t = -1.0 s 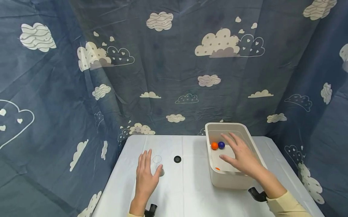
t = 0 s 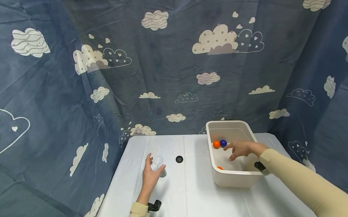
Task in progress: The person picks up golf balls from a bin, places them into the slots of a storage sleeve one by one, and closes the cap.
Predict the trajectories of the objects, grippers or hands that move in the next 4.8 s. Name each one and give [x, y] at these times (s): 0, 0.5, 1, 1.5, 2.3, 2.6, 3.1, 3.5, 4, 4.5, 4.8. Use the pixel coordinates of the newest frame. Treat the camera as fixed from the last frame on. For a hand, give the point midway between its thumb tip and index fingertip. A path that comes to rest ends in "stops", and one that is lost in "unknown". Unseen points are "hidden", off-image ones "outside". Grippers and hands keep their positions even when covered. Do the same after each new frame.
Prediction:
clear plastic sleeve: [160, 166] [160, 166] [160, 166] [161, 166] [159, 169] [159, 169] [159, 169] [161, 168] [163, 167] [166, 166] [169, 166]
orange golf ball: [220, 168] [220, 168] [220, 168] [220, 168] [222, 168] [224, 166] [225, 158] [226, 149] [222, 143] [209, 141] [199, 143]
left hand: [163, 158] [163, 158] [163, 158] [166, 159] [166, 159] [166, 159] [167, 158] [171, 156] [173, 156] [178, 156] [181, 155]
right hand: [231, 154] [237, 170] [230, 173] [222, 168] [227, 168] [228, 166] [229, 159] [228, 150] [224, 143] [212, 143] [202, 144]

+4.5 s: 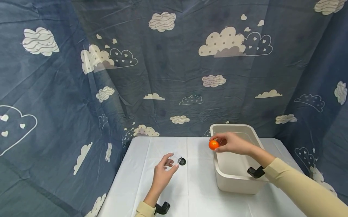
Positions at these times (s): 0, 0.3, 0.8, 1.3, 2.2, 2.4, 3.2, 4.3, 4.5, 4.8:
clear plastic sleeve: [170, 168] [173, 168] [177, 168] [180, 170] stops
orange golf ball: [214, 145] [203, 146] [193, 154] [190, 157] [177, 176] stops
left hand: [181, 158] [184, 158] [188, 163] stops
right hand: [216, 146] [206, 147] [196, 155] [194, 158] [202, 147] [208, 140] [222, 132] [228, 148] [231, 151] [231, 153]

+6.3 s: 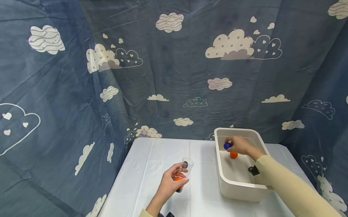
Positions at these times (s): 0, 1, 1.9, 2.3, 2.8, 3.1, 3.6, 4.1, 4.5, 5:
blue golf ball: [228, 146] [219, 142] [199, 157] [195, 161] [186, 175] [185, 174] [184, 174] [184, 173] [181, 172] [179, 171]
right hand: [229, 147] [221, 144] [202, 158] [199, 161] [202, 159] [206, 152] [218, 135] [225, 134] [231, 143] [235, 149]

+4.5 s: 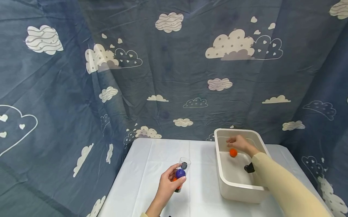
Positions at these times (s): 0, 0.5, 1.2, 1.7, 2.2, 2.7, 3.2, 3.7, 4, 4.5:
orange golf ball: [233, 153] [233, 153] [234, 158] [236, 158] [236, 152] [231, 147] [224, 150] [211, 161] [201, 165] [186, 171]
right hand: [231, 144] [235, 150] [237, 157] [237, 160] [236, 154] [230, 148] [222, 150] [208, 158] [200, 162] [196, 162]

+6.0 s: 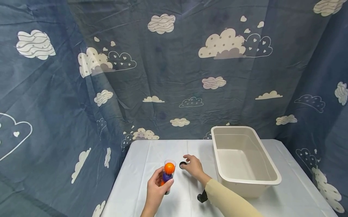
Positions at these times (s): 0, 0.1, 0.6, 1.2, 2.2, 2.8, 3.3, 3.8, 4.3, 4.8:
clear plastic sleeve: [168, 177] [168, 177] [169, 177] [168, 178] [168, 178] [168, 179] [171, 180] [172, 181] [174, 182] [177, 184]
orange golf ball: [165, 183] [164, 183] [166, 184] [165, 185] [166, 184] [164, 185] [167, 187] [167, 188] [169, 188] [171, 189]
blue golf ball: [167, 177] [167, 177] [168, 177] [167, 178] [168, 178] [168, 179] [171, 180] [172, 181] [174, 182] [177, 184]
orange golf ball: [170, 168] [169, 168] [171, 169] [169, 170] [171, 169] [170, 170] [173, 171] [175, 173] [179, 175] [182, 177]
round black cap: [183, 165] [183, 165] [183, 165] [184, 166] [184, 165] [184, 172] [187, 170] [189, 167] [186, 167] [189, 173]
left hand: [175, 172] [175, 171] [176, 173] [175, 173] [177, 173] [176, 173] [179, 175] [181, 176] [183, 177] [186, 180]
right hand: [187, 161] [187, 162] [188, 166] [188, 167] [187, 165] [187, 171] [190, 169] [191, 166] [186, 166] [188, 173]

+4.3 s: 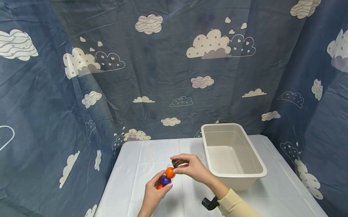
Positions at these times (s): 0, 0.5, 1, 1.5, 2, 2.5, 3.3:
clear plastic sleeve: [166, 180] [168, 182] [169, 185] [170, 185] [171, 183] [170, 180] [163, 174]
orange golf ball: [160, 187] [163, 188] [163, 189] [164, 190] [165, 188] [166, 185] [164, 179]
blue golf ball: [166, 180] [168, 182] [169, 185] [170, 186] [170, 183] [170, 180] [163, 175]
orange golf ball: [170, 173] [173, 175] [174, 178] [175, 180] [176, 178] [174, 175] [162, 170]
round black cap: [175, 163] [177, 169] [178, 173] [179, 175] [180, 174] [177, 171] [161, 165]
left hand: [174, 175] [178, 177] [179, 180] [180, 181] [180, 180] [180, 176] [170, 169]
right hand: [177, 164] [179, 170] [180, 174] [180, 176] [181, 175] [180, 169] [191, 163]

